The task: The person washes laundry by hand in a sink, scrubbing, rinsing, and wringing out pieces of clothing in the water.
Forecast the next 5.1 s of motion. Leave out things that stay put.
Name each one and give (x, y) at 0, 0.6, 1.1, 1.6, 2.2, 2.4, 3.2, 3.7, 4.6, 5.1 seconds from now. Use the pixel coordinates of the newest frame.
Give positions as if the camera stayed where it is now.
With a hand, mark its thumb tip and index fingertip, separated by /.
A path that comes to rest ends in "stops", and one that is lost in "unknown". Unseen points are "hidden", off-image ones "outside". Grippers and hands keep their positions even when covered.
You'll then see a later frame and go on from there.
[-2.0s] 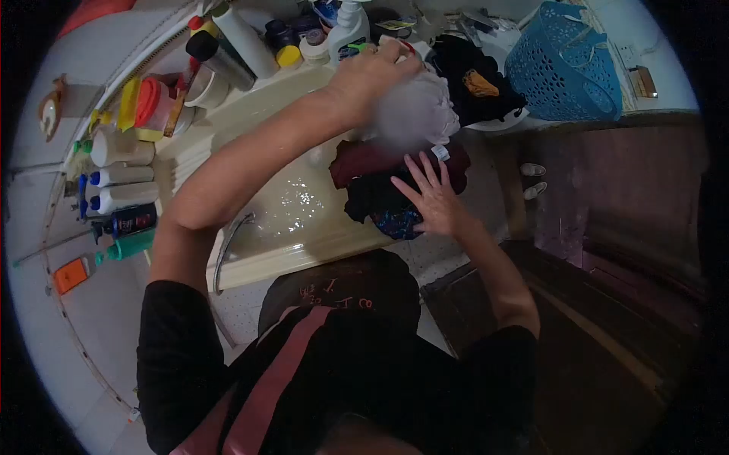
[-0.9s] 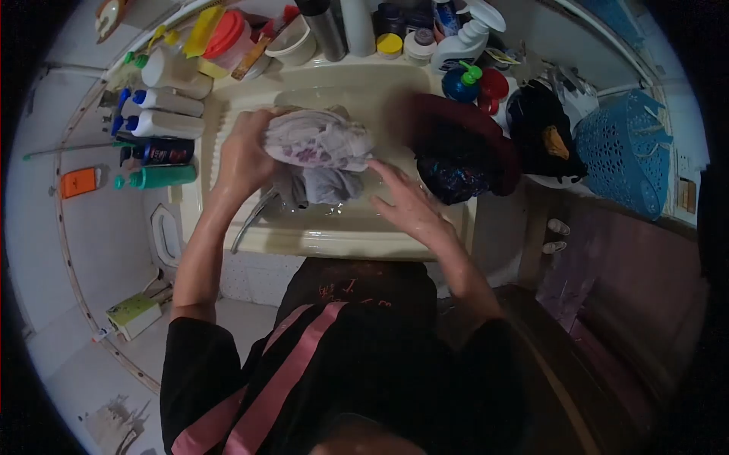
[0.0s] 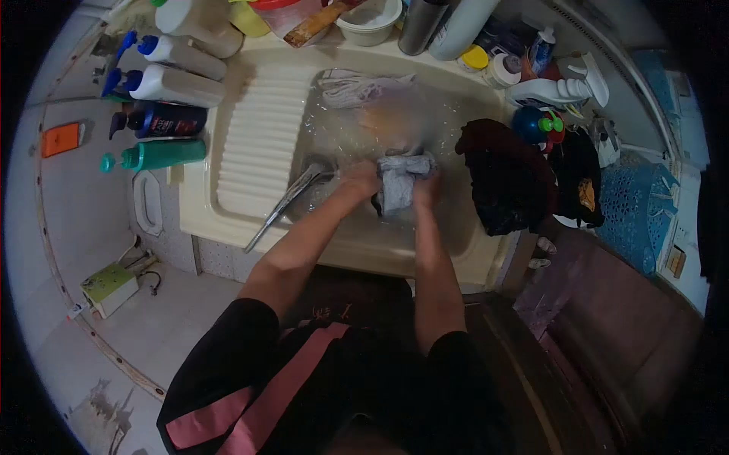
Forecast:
gray underwear with dark waistband: (398, 182) (264, 119) (249, 164) (240, 140) (248, 128) (255, 139) (260, 144) (266, 145) (262, 168) (234, 132)
left hand: (370, 186)/(363, 169) (283, 151)/(261, 141) (264, 170)/(237, 149) (259, 165)/(240, 143) (263, 165)/(240, 144) (263, 166)/(235, 144) (264, 164)/(241, 140) (263, 162)/(243, 140) (265, 164)/(249, 141) (241, 133)/(238, 119)
right hand: (422, 176)/(434, 168) (242, 61)/(240, 52) (248, 170)/(252, 163) (231, 100)/(237, 94) (65, 109)/(66, 99) (61, 105)/(66, 96) (246, 107)/(252, 100) (253, 113)/(263, 105) (249, 176)/(259, 167) (201, 92)/(205, 103)

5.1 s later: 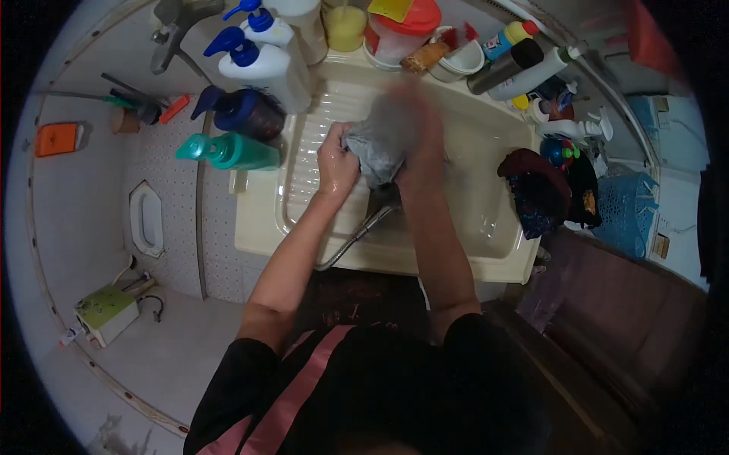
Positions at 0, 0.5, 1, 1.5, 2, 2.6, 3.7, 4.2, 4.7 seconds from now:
gray underwear with dark waistband: (379, 142) (365, 148) (348, 165) (337, 179) (337, 173) (344, 171) (329, 152) (437, 165) (442, 204)
left hand: (357, 144)/(353, 129) (365, 167)/(353, 140) (347, 209)/(344, 189) (346, 186)/(313, 155) (343, 176)/(323, 153) (345, 184)/(320, 153) (343, 188)/(336, 160) (450, 206)/(445, 190) (453, 175)/(459, 159)
right hand: (398, 96)/(385, 107) (464, 192)/(454, 188) (364, 112)/(368, 107) (333, 178)/(337, 160) (328, 151)/(339, 146) (329, 179)/(342, 178) (320, 100)/(332, 98) (468, 159)/(473, 137) (453, 194)/(463, 186)

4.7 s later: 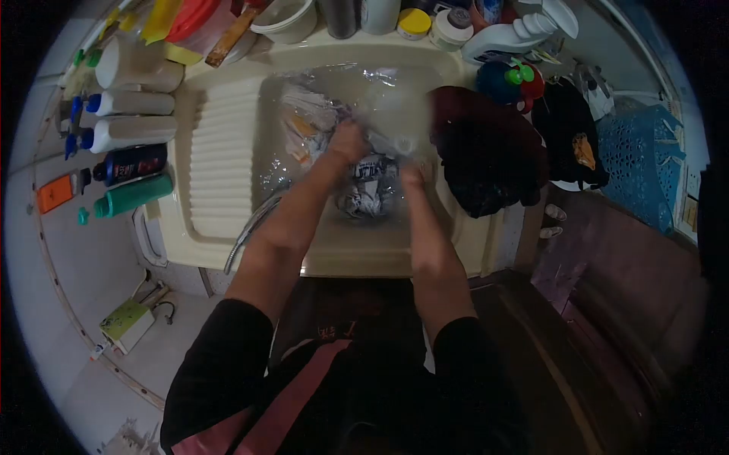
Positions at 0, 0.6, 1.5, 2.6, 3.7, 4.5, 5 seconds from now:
gray underwear with dark waistband: (371, 180) (365, 165) (354, 170) (260, 207) (355, 145) (332, 168) (224, 101)
left hand: (365, 144)/(371, 123) (326, 114)/(330, 108) (309, 126)/(316, 131) (134, 100)/(154, 88) (338, 198)/(340, 188) (300, 197)/(304, 161) (276, 135)/(278, 78)
right hand: (394, 163)/(409, 151) (394, 142)/(406, 136) (391, 128)/(392, 134) (399, 147)/(399, 77) (405, 185)/(405, 181) (366, 163)/(355, 145) unknown

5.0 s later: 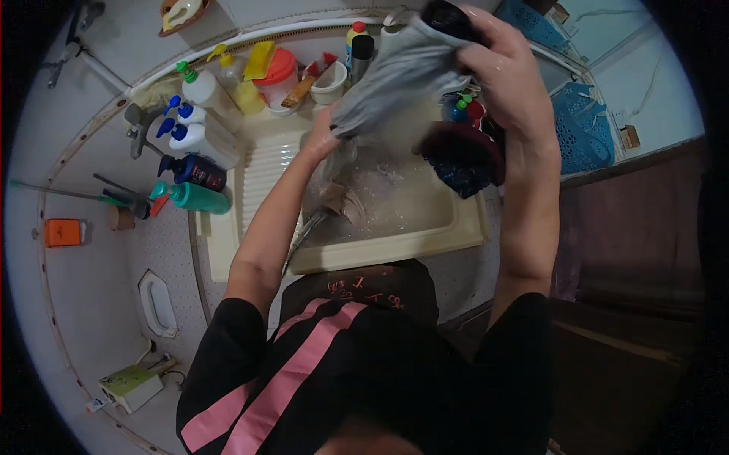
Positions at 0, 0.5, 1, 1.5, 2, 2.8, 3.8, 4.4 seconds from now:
gray underwear with dark waistband: (399, 74) (348, 180) (363, 198) (384, 169) (370, 173) (362, 174) (351, 215) (354, 158)
left hand: (360, 126)/(356, 103) (379, 193)/(386, 176) (352, 166)/(383, 173) (349, 139)/(400, 123) (380, 173)/(374, 167) (339, 153)/(369, 135) (360, 157)/(386, 168) (312, 148)/(317, 142)
right hand: (457, 50)/(433, 23) (372, 205)/(385, 160) (373, 201)/(352, 173) (387, 158)/(382, 146) (349, 120)/(346, 112) (384, 130)/(358, 132) (366, 185)/(372, 203) (401, 104)/(396, 122)

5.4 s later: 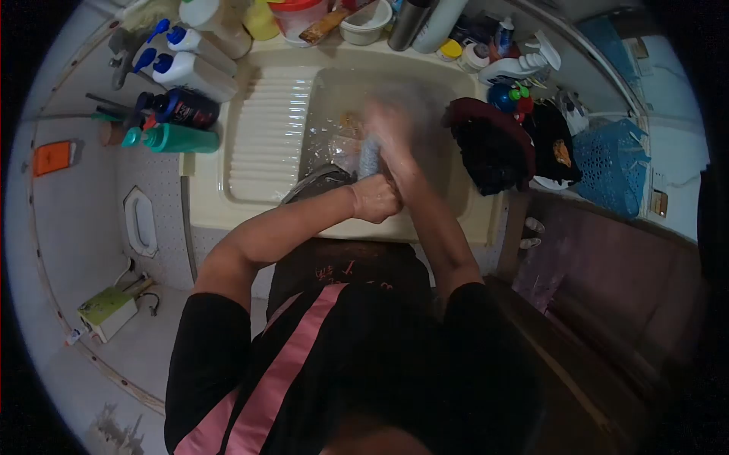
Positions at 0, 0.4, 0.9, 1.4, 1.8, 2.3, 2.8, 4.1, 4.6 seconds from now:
gray underwear with dark waistband: (369, 159) (350, 129) (489, 149) (517, 133) stops
beige and orange underwear: (345, 142) (345, 142) (345, 142) (345, 142) (354, 150) (294, 117) (273, 110) (282, 95) (281, 87)
left hand: (386, 210)/(388, 206) (338, 69)/(344, 69) (404, 147)/(411, 147) (312, 144)/(319, 139) (302, 154)/(309, 151) (302, 100)/(323, 91) (267, 115)/(270, 108) (274, 78)/(272, 83) (272, 77)/(273, 87)
right hand: (368, 104)/(368, 119) (483, 127)/(441, 103) (513, 181)/(515, 157) (451, 130)/(451, 109) (368, 165)/(366, 157) (306, 100)/(286, 82) (264, 121)/(271, 116) (285, 73)/(293, 80) (290, 72)/(287, 81)

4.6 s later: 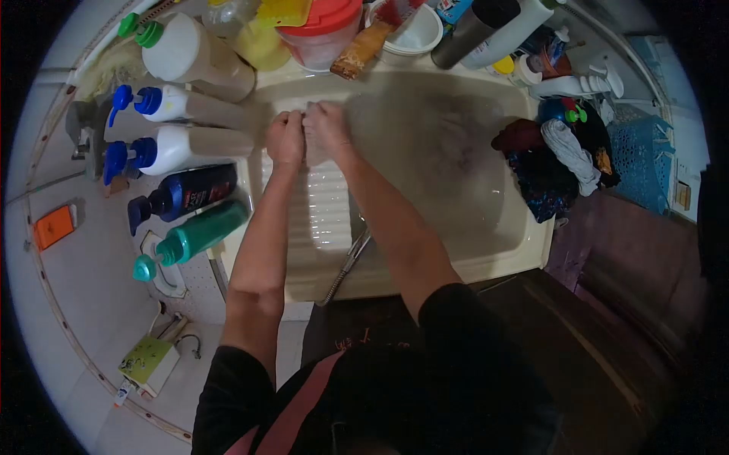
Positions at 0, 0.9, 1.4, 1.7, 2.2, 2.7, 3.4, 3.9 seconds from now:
beige and orange underwear: (308, 131) (429, 187) (424, 183) (417, 186) (437, 185) (612, 357) (439, 243) (443, 240)
left hand: (293, 118)/(296, 129) (423, 156)/(425, 160) (402, 159)/(407, 159) (385, 151)/(384, 154) (387, 145)/(386, 144) unknown
right hand: (313, 107)/(310, 117) (450, 170)/(448, 167) (436, 168)/(437, 163) (443, 167)/(448, 160) (475, 168)/(479, 162) unknown

